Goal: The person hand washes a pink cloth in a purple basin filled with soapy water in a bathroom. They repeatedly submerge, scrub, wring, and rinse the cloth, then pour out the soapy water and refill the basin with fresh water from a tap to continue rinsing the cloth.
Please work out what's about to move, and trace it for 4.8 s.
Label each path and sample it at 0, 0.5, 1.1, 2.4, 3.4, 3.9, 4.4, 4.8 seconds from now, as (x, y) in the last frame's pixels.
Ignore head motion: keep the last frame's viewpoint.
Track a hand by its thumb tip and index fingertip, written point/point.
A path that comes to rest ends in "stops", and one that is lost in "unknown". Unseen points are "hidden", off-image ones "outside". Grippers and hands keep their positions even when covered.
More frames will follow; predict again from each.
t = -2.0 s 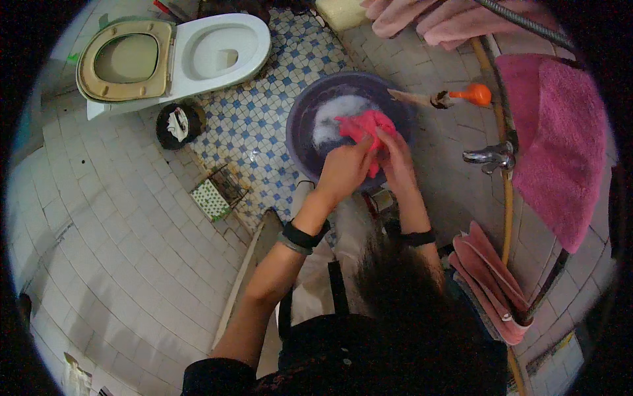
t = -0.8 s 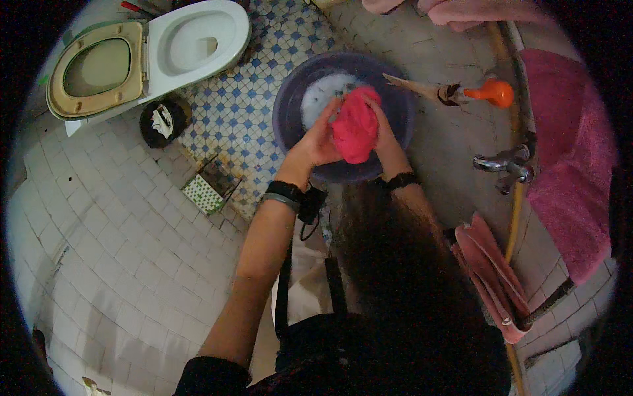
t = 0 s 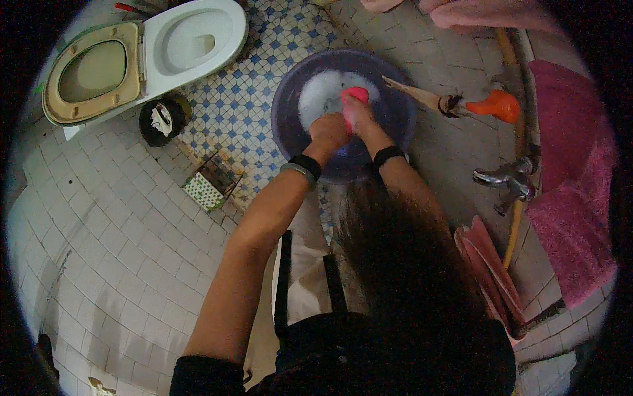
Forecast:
pink cloth: (352, 104) (350, 109) (350, 111) (342, 116) (335, 111) (344, 124) (338, 117) (336, 97)
left hand: (344, 132)/(338, 127) (345, 131)/(336, 118) (331, 129)/(318, 113) (335, 114)/(331, 103) (328, 137)/(322, 117) (302, 145)/(309, 129) (300, 143)/(301, 126) (338, 105)/(334, 94)
right hand: (346, 93)/(343, 98) (348, 91)/(351, 95) (363, 96)/(380, 89) (346, 110)/(341, 106) (354, 140)/(345, 132) (400, 152)/(393, 144) (388, 126)/(379, 115) (345, 96)/(340, 92)

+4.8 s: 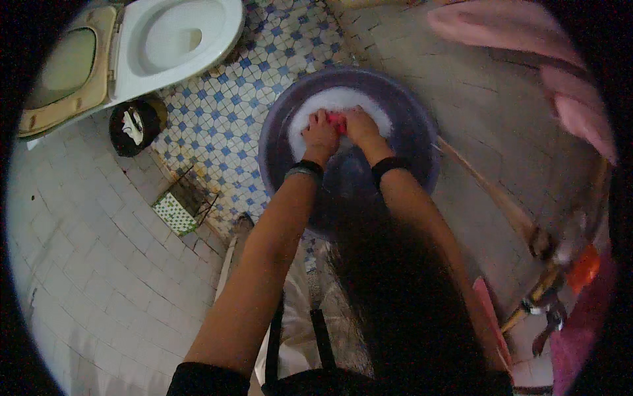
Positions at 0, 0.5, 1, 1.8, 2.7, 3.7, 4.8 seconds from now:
pink cloth: (336, 122) (337, 148) (343, 134) (345, 127) (341, 121) (337, 131) (387, 228)
left hand: (337, 132)/(334, 118) (332, 141)/(329, 137) (329, 124)/(317, 129) (323, 103)/(315, 101) (325, 128)/(315, 122) (328, 126)/(318, 128) (374, 264)/(385, 218)
right hand: (347, 123)/(342, 117) (344, 126)/(347, 123) (364, 116)/(371, 117) (366, 97)/(368, 97) (352, 124)/(361, 125) (345, 134)/(342, 121) (392, 230)/(407, 212)

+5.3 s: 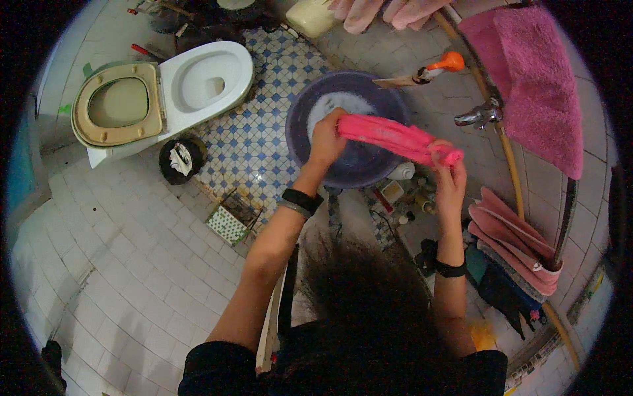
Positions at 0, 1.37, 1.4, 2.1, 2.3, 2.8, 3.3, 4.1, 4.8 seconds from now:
pink cloth: (396, 138) (357, 128) (357, 128) (356, 122) (362, 123) (364, 138) (363, 135) (344, 158) (356, 149)
left hand: (351, 126)/(348, 119) (362, 146)/(346, 121) (361, 146)/(346, 121) (355, 136)/(348, 111) (354, 143)/(353, 106) (360, 140)/(376, 114) (353, 123)/(366, 112) (337, 144)/(334, 144) (350, 166)/(342, 162)
right hand: (434, 156)/(433, 147) (364, 103)/(356, 106) (363, 103)/(356, 106) (362, 102)/(356, 102) (373, 100)/(360, 101) (366, 112)/(350, 117) (366, 122)/(343, 134) (328, 155)/(334, 151) (351, 160)/(357, 137)

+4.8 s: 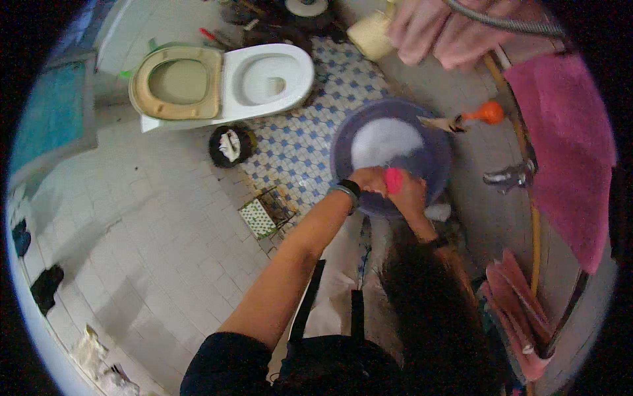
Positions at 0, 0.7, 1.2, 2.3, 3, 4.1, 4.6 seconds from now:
pink cloth: (394, 180) (440, 179) (437, 179) (423, 193) (364, 111) (247, 85) (264, 86)
purple plastic basin: (391, 157) (391, 157) (391, 157) (394, 162) (285, 108) (242, 70) (242, 70)
yellowish toilet seat and lid: (177, 83) (175, 85) (171, 74) (129, 116) stops
left hand: (385, 195)/(378, 189) (203, 108)/(192, 112) (150, 108)/(153, 105) (355, 144)/(346, 131) (236, 123)/(236, 117) (258, 93)/(243, 79) (261, 97)/(263, 93)
right hand: (386, 190)/(397, 168) (430, 189)/(440, 176) (427, 182)/(444, 184) (414, 199)/(427, 194) (350, 125)/(367, 109) (262, 88)/(264, 75) (273, 80)/(279, 75)

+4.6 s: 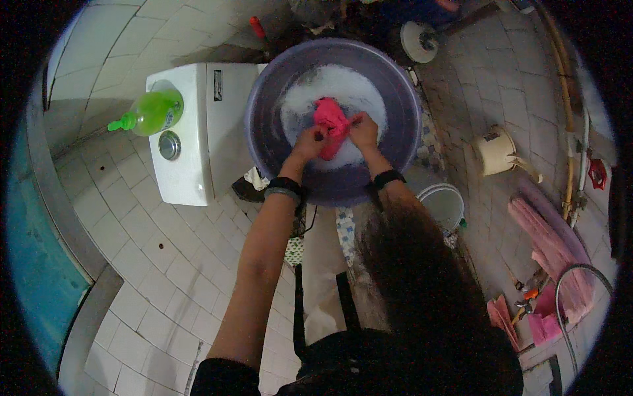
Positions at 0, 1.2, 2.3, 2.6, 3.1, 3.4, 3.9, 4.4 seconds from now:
pink cloth: (331, 126) (314, 149) (332, 292) (355, 248) outside hidden (334, 181) (334, 115)
left hand: (330, 143)/(326, 132) (293, 162)/(299, 151) (230, 199)/(215, 167) (193, 191)/(179, 170) unknown
right hand: (346, 122)/(353, 117) (332, 150)/(337, 126) unknown

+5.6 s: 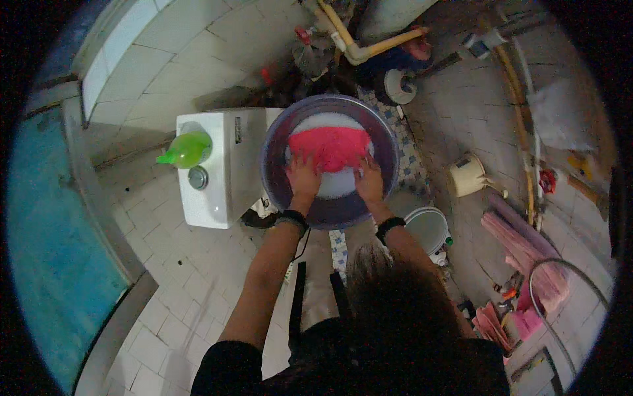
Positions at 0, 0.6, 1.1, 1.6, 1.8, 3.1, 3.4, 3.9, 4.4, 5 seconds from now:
pink cloth: (329, 148) (325, 166) (326, 164) (330, 160) (330, 155) (334, 155) (340, 180) outside outside (329, 154)
left hand: (317, 166)/(312, 150) (329, 152)/(321, 146) (328, 168)/(325, 147) (320, 164)/(319, 145) (324, 168)/(321, 141) (343, 161)/(342, 150) (305, 161)/(302, 151) (100, 306)/(77, 301) unknown
right hand: (356, 166)/(357, 151) (334, 155)/(335, 141) (337, 176)/(337, 163) (334, 175)/(333, 146) (334, 173)/(336, 142) (357, 155)/(360, 147) (382, 176)/(384, 164) unknown

